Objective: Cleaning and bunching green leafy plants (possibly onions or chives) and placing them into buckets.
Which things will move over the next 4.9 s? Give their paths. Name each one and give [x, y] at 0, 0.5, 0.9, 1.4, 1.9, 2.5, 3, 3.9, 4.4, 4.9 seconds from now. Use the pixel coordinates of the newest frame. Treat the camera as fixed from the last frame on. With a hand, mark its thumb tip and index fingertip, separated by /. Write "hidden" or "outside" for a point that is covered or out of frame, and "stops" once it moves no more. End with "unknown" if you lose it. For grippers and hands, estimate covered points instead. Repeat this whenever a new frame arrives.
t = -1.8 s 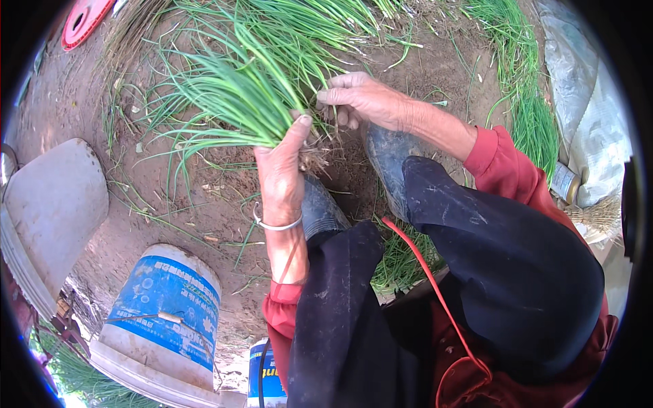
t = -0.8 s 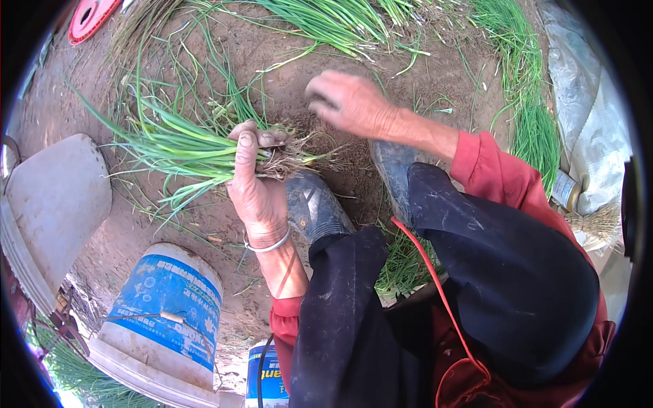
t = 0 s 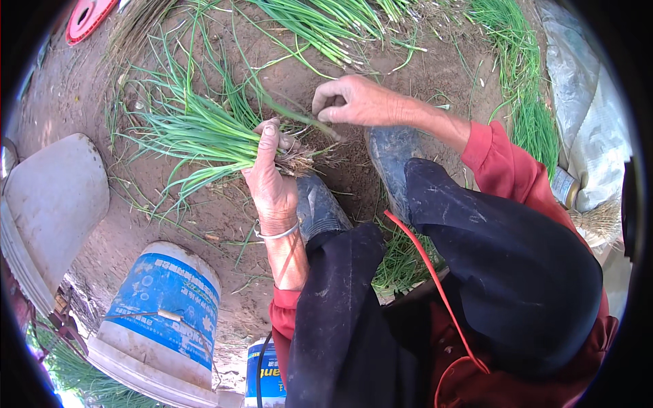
bunch of green onions: [222, 138] [231, 132] [235, 128] [246, 113] [204, 143] [239, 114] [194, 147] [219, 140] [233, 132] [243, 127]
left hand: [269, 126]/[272, 121] [285, 121]/[286, 118] [282, 131]/[273, 124] [299, 113]/[290, 106] [257, 134]/[246, 125] [295, 111]/[283, 103] [250, 134]/[244, 116] [260, 132]/[251, 122] [287, 131]/[275, 123] [297, 127]/[287, 119]
right hand: [326, 107]/[326, 101] [337, 80]/[343, 77] [333, 86]/[339, 79] [329, 96]/[333, 95] [336, 105]/[340, 96] [326, 115]/[324, 108] [346, 56]/[350, 46] [346, 112]/[348, 103] [324, 124]/[326, 116] [312, 132]/[319, 120]

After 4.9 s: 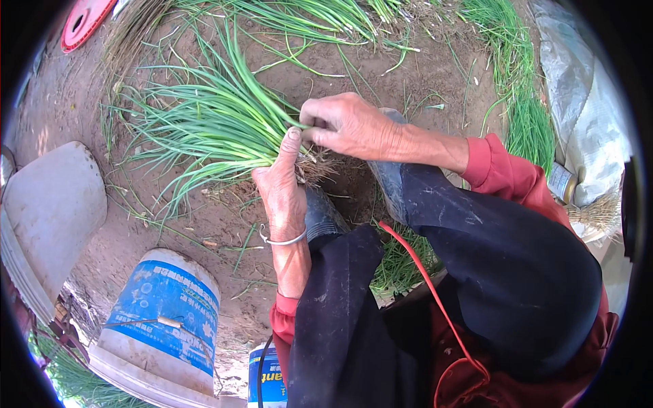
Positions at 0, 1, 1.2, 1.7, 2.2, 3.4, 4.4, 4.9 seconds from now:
bunch of green onions: [240, 131] [212, 144] [213, 142] [233, 128] [219, 133] [234, 128] [215, 150] [204, 159]
left hand: [293, 130]/[283, 121] [261, 132]/[256, 125] [264, 132]/[257, 126] [285, 123]/[277, 116] [275, 126]/[258, 117] [287, 133]/[270, 118] [264, 140]/[253, 130] [230, 147]/[235, 124]
right hand: [308, 134]/[315, 122] [338, 57]/[345, 47] [338, 46]/[347, 39] [308, 101]/[310, 91] [317, 64]/[321, 57] [347, 25]/[352, 16] [295, 107]/[309, 106] [287, 154]/[266, 117]

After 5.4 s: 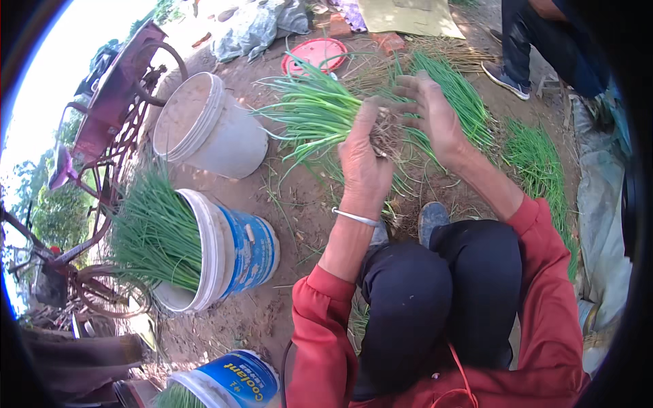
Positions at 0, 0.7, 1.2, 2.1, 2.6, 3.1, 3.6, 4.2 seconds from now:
bunch of green onions: [337, 115] [408, 105] [442, 83] [155, 228] [184, 226] [178, 232] [174, 234] [173, 233]
left hand: [375, 105]/[382, 100] [426, 208]/[420, 188] [454, 192]/[412, 125] [163, 236]/[158, 241] [213, 239]/[213, 241] [212, 239]/[214, 246] stops
right hand: [419, 76]/[392, 85] [451, 52]/[343, 65] [432, 44]/[415, 42] [407, 77]/[362, 66] [397, 104]/[372, 88] [409, 84]/[382, 80] [413, 79]/[381, 82] [414, 86]/[382, 88]

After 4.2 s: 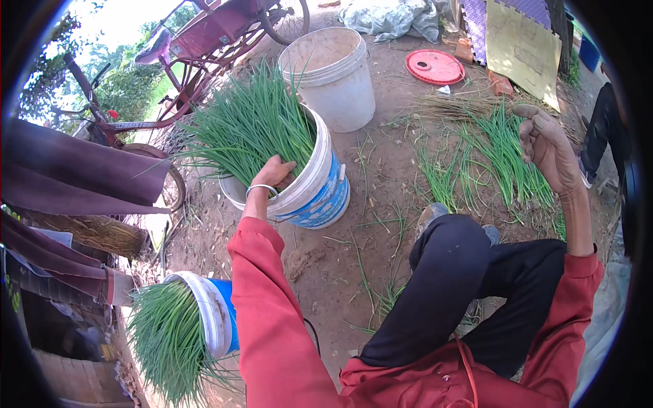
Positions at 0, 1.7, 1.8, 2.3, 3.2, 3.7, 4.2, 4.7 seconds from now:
bunch of green onions: hidden hidden hidden hidden [470, 194] [465, 168] [471, 174] [434, 160]
left hand: [297, 162]/[292, 170] [437, 192]/[433, 187] [440, 192]/[437, 188] [467, 190]/[464, 192] [469, 206]/[468, 211] [468, 186]/[469, 186] [471, 189]/[473, 195] [439, 159]/[443, 159]
right hand: [537, 117]/[515, 110] [512, 210]/[512, 212] [504, 219]/[504, 220] [502, 199]/[504, 200] [498, 219]/[499, 217] [494, 207]/[492, 212] [490, 216]/[490, 217] [506, 211]/[510, 211]

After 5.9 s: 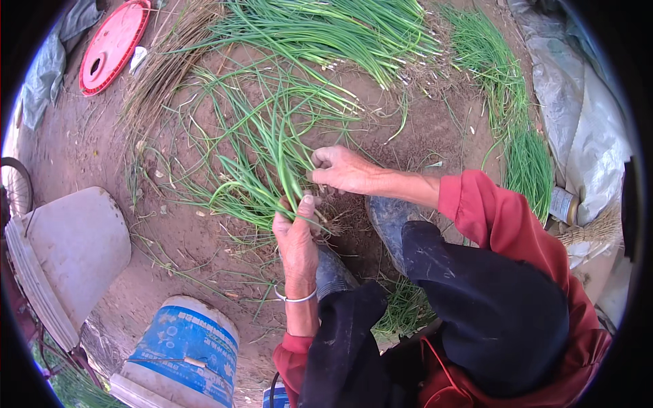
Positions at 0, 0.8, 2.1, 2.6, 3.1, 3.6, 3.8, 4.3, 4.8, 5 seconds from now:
bunch of green onions: [281, 175] [255, 184] [269, 186] [269, 172] [254, 200] [245, 192] [248, 191] [246, 186] [248, 191] [260, 183]
left hand: [308, 195]/[305, 193] [283, 187]/[289, 183] [311, 193]/[317, 190] [307, 192]/[316, 185] [306, 203]/[295, 193] [275, 200]/[283, 187] [279, 194]/[284, 183] [275, 187]/[287, 182] [276, 189]/[287, 185] [290, 181]/[294, 174]
right hand: [307, 176]/[316, 175] [336, 136]/[340, 129] [327, 191]/[329, 194] [328, 211]/[325, 205] [330, 185]/[304, 188] [350, 97]/[352, 87] [344, 107]/[350, 104] [318, 80]/[327, 73] [333, 124]/[336, 125] [329, 152]/[333, 152]

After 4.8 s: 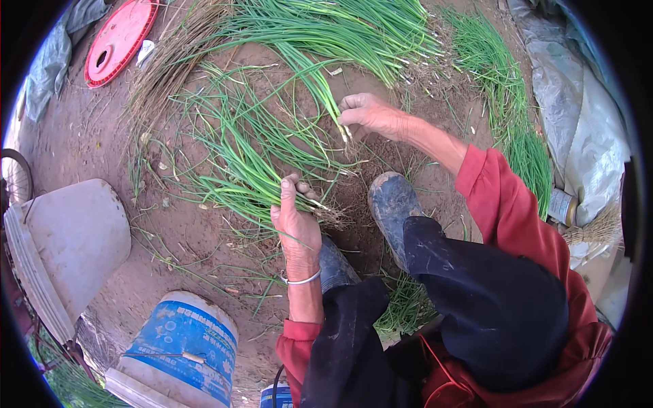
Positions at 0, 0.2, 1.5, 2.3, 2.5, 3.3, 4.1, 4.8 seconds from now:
bunch of green onions: [257, 182] [269, 175] [252, 185] [261, 177] [270, 172] [278, 171] [252, 178] [270, 162]
left hand: [285, 180]/[295, 178] [299, 173]/[302, 166] [285, 186]/[284, 180] [295, 181]/[291, 175] [299, 184]/[292, 174] [321, 180]/[314, 172] [299, 186]/[293, 176] [314, 174]/[300, 161]
right hand: [341, 120]/[344, 121] [338, 146]/[341, 146] [344, 93]/[347, 86] [328, 134]/[334, 130] [327, 178]/[334, 168] [345, 160]/[341, 157] [368, 88]/[372, 82] [333, 178]/[337, 161]

